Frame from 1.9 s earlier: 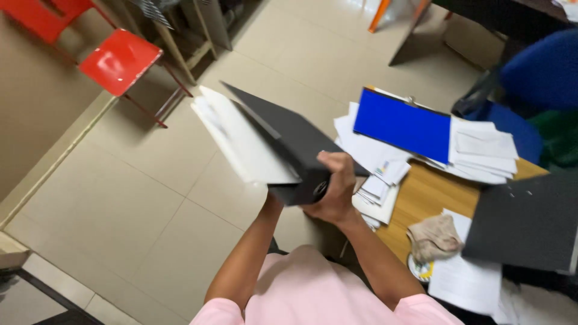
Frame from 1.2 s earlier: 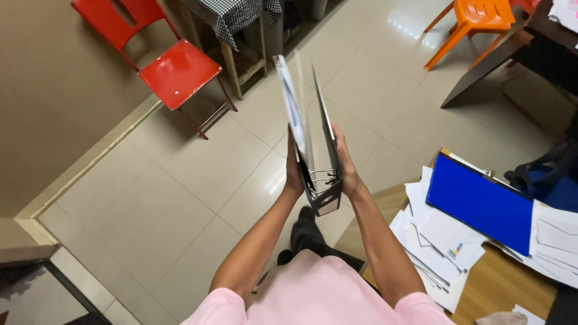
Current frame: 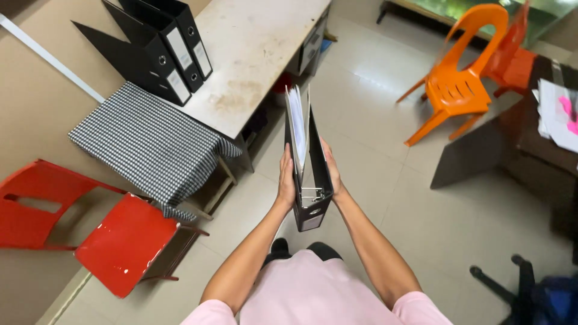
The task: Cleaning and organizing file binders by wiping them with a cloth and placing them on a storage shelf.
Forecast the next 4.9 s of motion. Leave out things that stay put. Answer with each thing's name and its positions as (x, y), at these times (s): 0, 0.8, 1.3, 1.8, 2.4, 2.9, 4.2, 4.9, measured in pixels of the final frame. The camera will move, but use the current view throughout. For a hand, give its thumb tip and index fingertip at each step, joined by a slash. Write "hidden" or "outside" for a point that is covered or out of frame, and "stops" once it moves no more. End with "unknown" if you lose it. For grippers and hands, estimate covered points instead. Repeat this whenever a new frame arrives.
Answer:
black binder filled with papers: (308, 167) (264, 32) (229, 2) (213, 1) outside (191, 5) stops
black lever-arch binder: (144, 65) (144, 65) (144, 65) (144, 65) (144, 65) (144, 65) (152, 51) (152, 44)
black lever-arch binder: (184, 34) (184, 34) (184, 34) (184, 34) (184, 34) (184, 34) (181, 26) (182, 21)
left hand: (290, 162)/(288, 146) (258, 28)/(249, 27) outside outside/(197, 1) outside outside (158, 29)/(143, 35) (161, 28)/(144, 37)
right hand: (327, 153)/(317, 137) (269, 8)/(256, 6) outside outside outside outside outside outside

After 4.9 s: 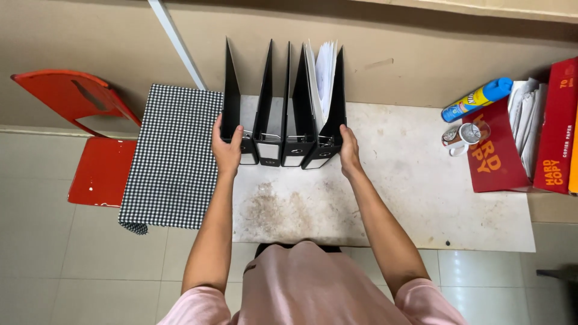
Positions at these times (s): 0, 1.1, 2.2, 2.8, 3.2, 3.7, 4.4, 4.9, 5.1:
black binder filled with papers: (325, 113) (330, 100) stops
black lever-arch binder: (238, 113) (239, 100) (239, 100) (239, 100) (239, 100) (239, 100) (239, 100) (244, 95) (245, 98)
black lever-arch binder: (270, 113) (270, 125) (237, 201) (272, 238) (266, 180) (264, 123) (277, 99) (273, 95) (273, 95)
black lever-arch binder: (298, 115) (300, 101) stops
left hand: (240, 127)/(222, 114) (277, 161)/(275, 157) (158, 210)/(150, 227) (248, 232)/(252, 231) (250, 198)/(255, 195) (245, 160)/(258, 162) (261, 141)/(247, 140) (241, 122)/(223, 101) (229, 110)/(228, 96)
right hand: (345, 125)/(346, 125) (341, 164)/(335, 164) (275, 225)/(261, 223) (269, 252)/(284, 250) (255, 170)/(270, 175) (258, 162)/(285, 131) (272, 132)/(270, 144) (345, 140)/(342, 158) (357, 111)/(345, 117)

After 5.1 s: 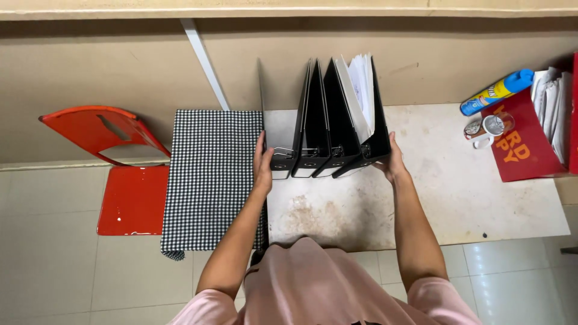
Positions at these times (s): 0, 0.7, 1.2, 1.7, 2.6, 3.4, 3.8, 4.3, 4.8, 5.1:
left hand: (270, 148)/(265, 132) (267, 147)/(268, 130) (260, 145)/(268, 134) (275, 183)/(268, 179) (130, 320)/(111, 321) outside outside outside outside outside
right hand: (392, 134)/(378, 140) (362, 132)/(356, 135) (381, 133)/(368, 128) (347, 187)/(338, 184) (137, 301)/(132, 284) outside outside outside outside outside

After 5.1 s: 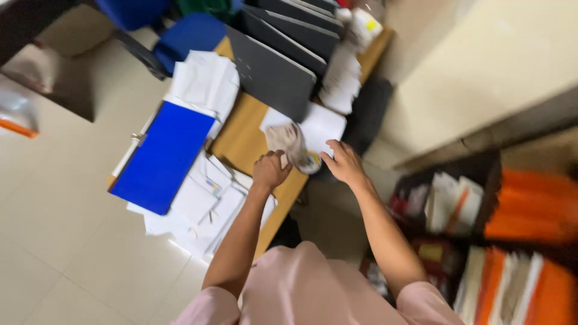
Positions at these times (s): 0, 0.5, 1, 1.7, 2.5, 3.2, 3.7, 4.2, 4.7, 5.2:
empty black lever-arch binder: (273, 77) (292, 80) (286, 79) (268, 93) (235, 132) (245, 130) (240, 126) (244, 127) (242, 130) (237, 121)
beige cloth: (286, 142) (286, 142) (286, 142) (286, 142) (293, 162) (266, 136) (260, 132) (259, 128) (253, 116) (243, 106)
left hand: (291, 168)/(283, 155) (286, 119)/(276, 108) (264, 40)/(250, 33) (221, 98)/(197, 72) (252, 151)/(219, 161) (265, 159)/(247, 163) (266, 153)/(251, 152) (266, 156)/(251, 153) (266, 161)/(252, 157) (260, 151)/(245, 145)
right hand: (321, 154)/(327, 143) (313, 106)/(339, 78) (308, 96)/(311, 92) (308, 65)/(323, 66) (281, 172)/(284, 146) (271, 140)/(261, 140) (256, 140)/(248, 139) (248, 93)/(238, 102) (242, 84)/(235, 89) (251, 121)/(241, 119)

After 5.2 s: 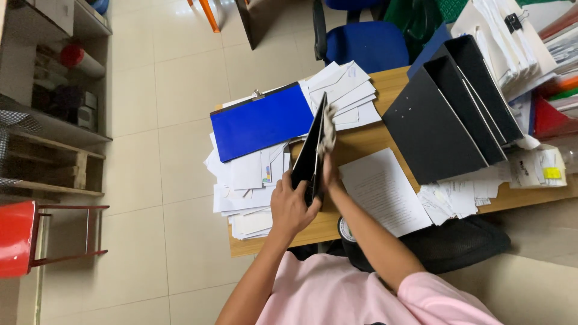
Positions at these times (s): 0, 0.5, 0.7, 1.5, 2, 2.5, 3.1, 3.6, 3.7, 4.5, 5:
empty black lever-arch binder: (312, 155) (307, 154) (313, 159) (333, 175) (310, 190) (302, 193) (304, 194) (304, 193) (304, 193) (313, 187) (310, 181)
beige cloth: (328, 132) (322, 152) (328, 165) (390, 200) (328, 201) (319, 146) (318, 126) (317, 128) (316, 135) (350, 136) (353, 129)
left hand: (316, 199)/(305, 184) (313, 196)/(301, 183) (314, 198)/(304, 184) (294, 164)/(291, 158) (291, 161)/(294, 152) (308, 176)/(290, 143) (310, 177)/(297, 147) (313, 179)/(301, 148) (314, 180)/(304, 152) (306, 203)/(316, 171) (300, 201)/(307, 169)
right hand: (328, 151)/(319, 144) (316, 172)/(308, 166) (311, 183)/(314, 178) (410, 190)/(395, 179) (330, 202)/(320, 196) (321, 156)/(317, 149) (323, 137)/(318, 130) (324, 138)/(318, 138) (321, 142)/(316, 145) (358, 136)/(350, 135) (361, 133)/(358, 130)

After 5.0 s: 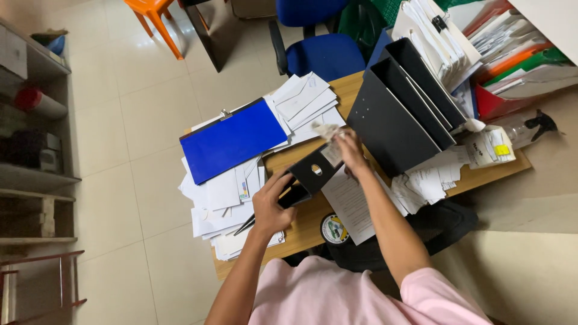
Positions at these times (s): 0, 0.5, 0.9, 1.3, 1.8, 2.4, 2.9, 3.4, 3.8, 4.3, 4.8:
empty black lever-arch binder: (296, 185) (302, 165) (304, 178) (305, 187) (302, 176) (314, 172) stops
beige cloth: (328, 134) (334, 132) (322, 193) (354, 219) (322, 174) hidden hidden (301, 190) (282, 144) (294, 179) (297, 191)
left hand: (290, 206)/(291, 175) (303, 193)/(288, 157) (294, 170)/(292, 136) (291, 171)/(277, 146) (286, 171)/(275, 139) (285, 169)/(277, 137) (283, 165)/(274, 132) (281, 151)/(270, 133) (277, 151)/(263, 134) (277, 154)/(262, 131) (280, 160)/(271, 136)
right hand: (336, 136)/(333, 134) (335, 146)/(335, 133) (321, 187)/(313, 189) (337, 192)/(335, 192) (331, 189)/(325, 176) (298, 187)/(287, 188) (303, 188)/(289, 192) (305, 202)/(295, 209) (286, 160)/(276, 151) (317, 198)/(308, 192) (326, 195)/(317, 193)

